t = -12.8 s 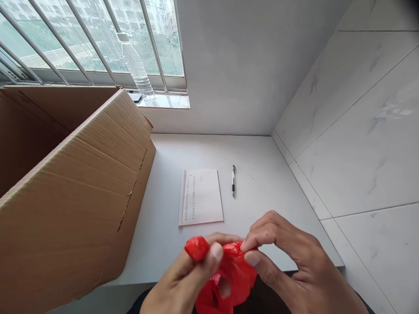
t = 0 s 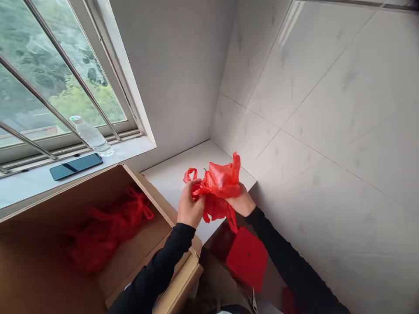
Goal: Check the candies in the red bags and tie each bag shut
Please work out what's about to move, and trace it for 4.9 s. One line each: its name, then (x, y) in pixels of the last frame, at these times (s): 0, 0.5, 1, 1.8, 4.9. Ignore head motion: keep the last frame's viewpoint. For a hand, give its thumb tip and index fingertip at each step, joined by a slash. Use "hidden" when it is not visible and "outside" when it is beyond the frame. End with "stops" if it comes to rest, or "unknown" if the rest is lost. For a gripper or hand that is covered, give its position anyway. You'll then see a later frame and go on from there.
bunch of knotted red plastic bags: (217, 188) (201, 166) (201, 167) (212, 175) (212, 175)
red plastic bag of candies: hidden hidden hidden (205, 189) (226, 199)
black and clear pen: (213, 177) (213, 177) (213, 177) (230, 186) (235, 172)
left hand: (206, 190)/(203, 183) (193, 163)/(191, 164) (189, 172)/(188, 174) (212, 204)/(204, 203) (229, 208)/(224, 202)

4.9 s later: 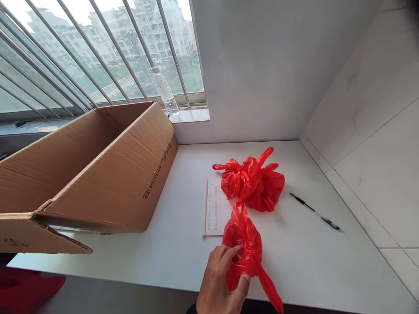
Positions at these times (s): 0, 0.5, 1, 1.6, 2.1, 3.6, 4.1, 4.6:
red plastic bag of candies: (244, 247) (249, 247) (249, 250) (246, 249) (240, 245) (244, 260) (247, 263) (244, 274)
left hand: (242, 272)/(240, 248) (257, 274)/(260, 259) (242, 272)/(256, 258) (227, 251)/(224, 230) (206, 240)/(206, 231) unknown

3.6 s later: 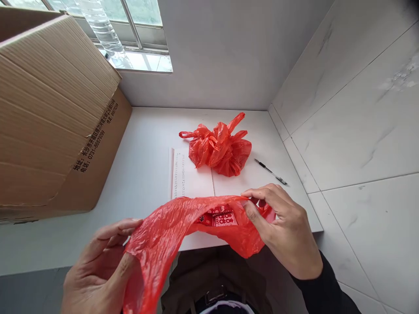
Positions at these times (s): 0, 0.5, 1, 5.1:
red plastic bag of candies: (200, 225) (202, 226) (200, 236) (194, 238)
right hand: (249, 201)/(244, 200) (243, 208)/(236, 207) (240, 242)/(221, 235) (171, 288)/(178, 302)

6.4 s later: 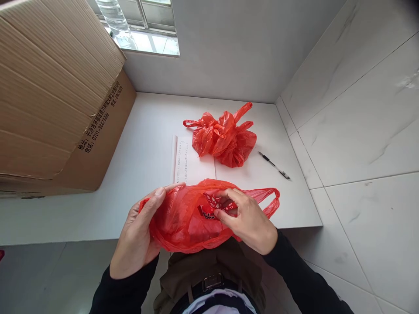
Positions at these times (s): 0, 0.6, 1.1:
left hand: (168, 191)/(179, 188) (192, 200)/(189, 202) (180, 197)/(178, 205)
right hand: (218, 210)/(214, 201) (224, 200)/(217, 187) (221, 219)/(216, 219)

